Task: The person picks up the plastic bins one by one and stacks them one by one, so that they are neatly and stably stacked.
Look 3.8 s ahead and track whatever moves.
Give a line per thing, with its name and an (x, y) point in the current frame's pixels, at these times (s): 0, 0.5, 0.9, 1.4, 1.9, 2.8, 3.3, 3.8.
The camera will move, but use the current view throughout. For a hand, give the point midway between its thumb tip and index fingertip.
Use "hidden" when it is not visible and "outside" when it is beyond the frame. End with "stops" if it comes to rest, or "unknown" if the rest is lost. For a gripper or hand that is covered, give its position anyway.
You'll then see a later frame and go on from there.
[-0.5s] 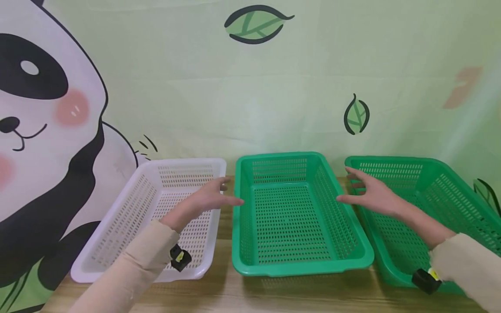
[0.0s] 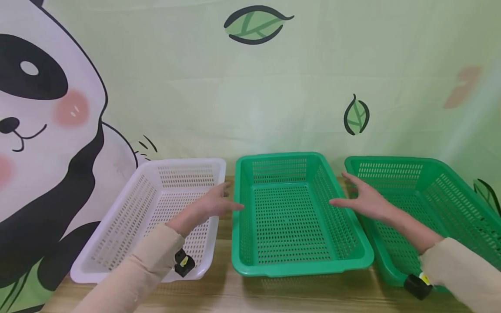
green plastic basket: (291, 214) (291, 214) (289, 216) (289, 215) (288, 211) (280, 201) (271, 192) (270, 191)
left hand: (234, 191) (236, 199) (236, 204) (235, 204) (230, 198) (220, 186) (209, 174) (210, 172)
right hand: (328, 184) (327, 190) (331, 198) (333, 196) (334, 192) (332, 179) (327, 173) (328, 171)

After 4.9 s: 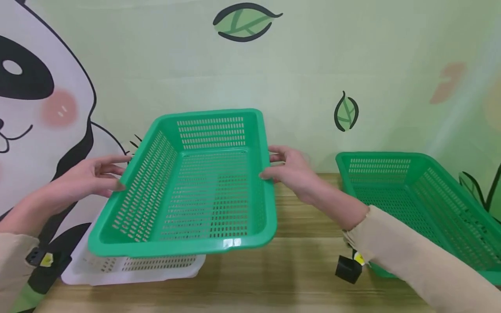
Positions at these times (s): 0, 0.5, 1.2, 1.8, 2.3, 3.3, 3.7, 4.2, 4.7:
green plastic basket: (200, 187) (178, 187) (176, 187) (170, 197) (175, 209) (196, 210) (202, 207) (204, 210) (203, 213)
left hand: (136, 169) (116, 171) (118, 171) (116, 180) (124, 191) (146, 194) (154, 191) (157, 193) (157, 196)
right hand: (261, 160) (241, 160) (240, 162) (231, 173) (231, 182) (246, 186) (252, 186) (253, 188) (252, 191)

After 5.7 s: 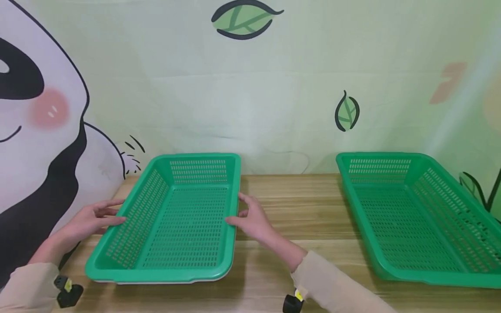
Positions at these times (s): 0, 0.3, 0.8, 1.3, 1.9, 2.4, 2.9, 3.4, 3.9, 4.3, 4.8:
white plastic basket: (160, 283) (163, 282) (170, 279) (178, 278) (195, 275) (210, 272) (219, 269) (224, 268) stops
green plastic basket: (180, 222) (182, 222) (190, 219) (195, 218) (208, 215) (220, 214) (228, 212) (233, 212) stops
left hand: (133, 205) (136, 204) (144, 202) (150, 201) (162, 199) (173, 197) (181, 195) (185, 195) (187, 197) (198, 165) (261, 155)
right hand: (231, 201) (234, 201) (240, 201) (246, 200) (257, 198) (267, 197) (275, 196) (280, 196) (281, 194) (293, 178) (318, 164)

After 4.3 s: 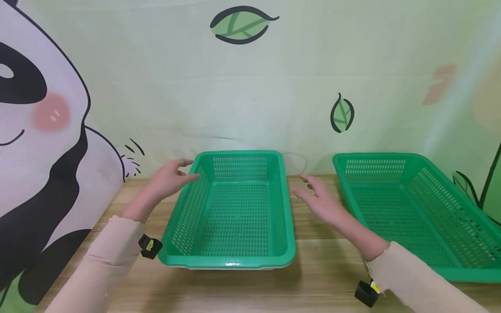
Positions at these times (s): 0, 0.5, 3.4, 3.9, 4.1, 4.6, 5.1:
green plastic basket: (405, 216) (405, 216) (409, 215) (409, 215) (408, 213) (399, 207) (393, 201)
left hand: (197, 167) (260, 157) (348, 209) (354, 213) (354, 211) (345, 206) (338, 197)
right hand: (291, 179) (315, 165) unknown

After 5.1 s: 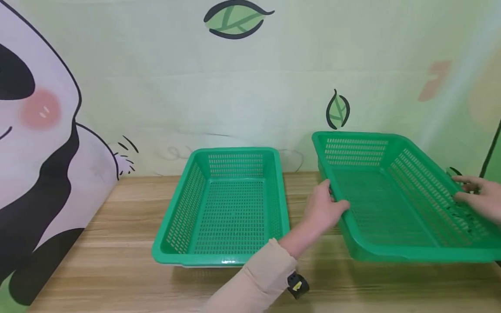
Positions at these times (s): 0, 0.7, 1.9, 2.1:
green plastic basket: (388, 198) (367, 190) (316, 182) (302, 180)
left hand: (334, 194) (306, 180) (242, 172) (232, 172)
right hand: (437, 182) (415, 170) (364, 160) (356, 160)

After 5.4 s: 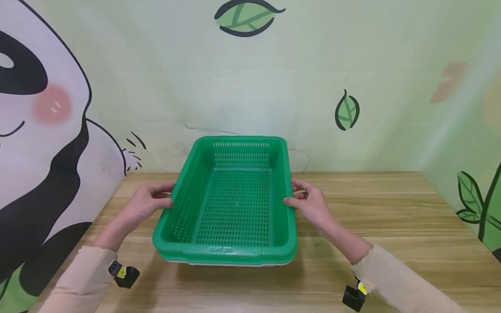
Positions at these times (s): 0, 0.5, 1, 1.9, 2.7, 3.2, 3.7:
white plastic basket: (225, 264) (225, 264) (225, 264) (228, 264) (245, 265) (254, 265) (266, 266)
green plastic basket: (225, 260) (225, 260) (225, 260) (228, 262) (245, 262) (254, 262) (266, 263)
green plastic basket: (233, 202) (234, 205) (235, 206) (235, 206) (248, 206) (255, 206) (265, 207)
left hand: (179, 191) (180, 196) (180, 198) (183, 195) (196, 196) (204, 196) (212, 197)
right hand: (283, 187) (283, 191) (283, 193) (280, 192) (294, 192) (302, 192) (310, 192)

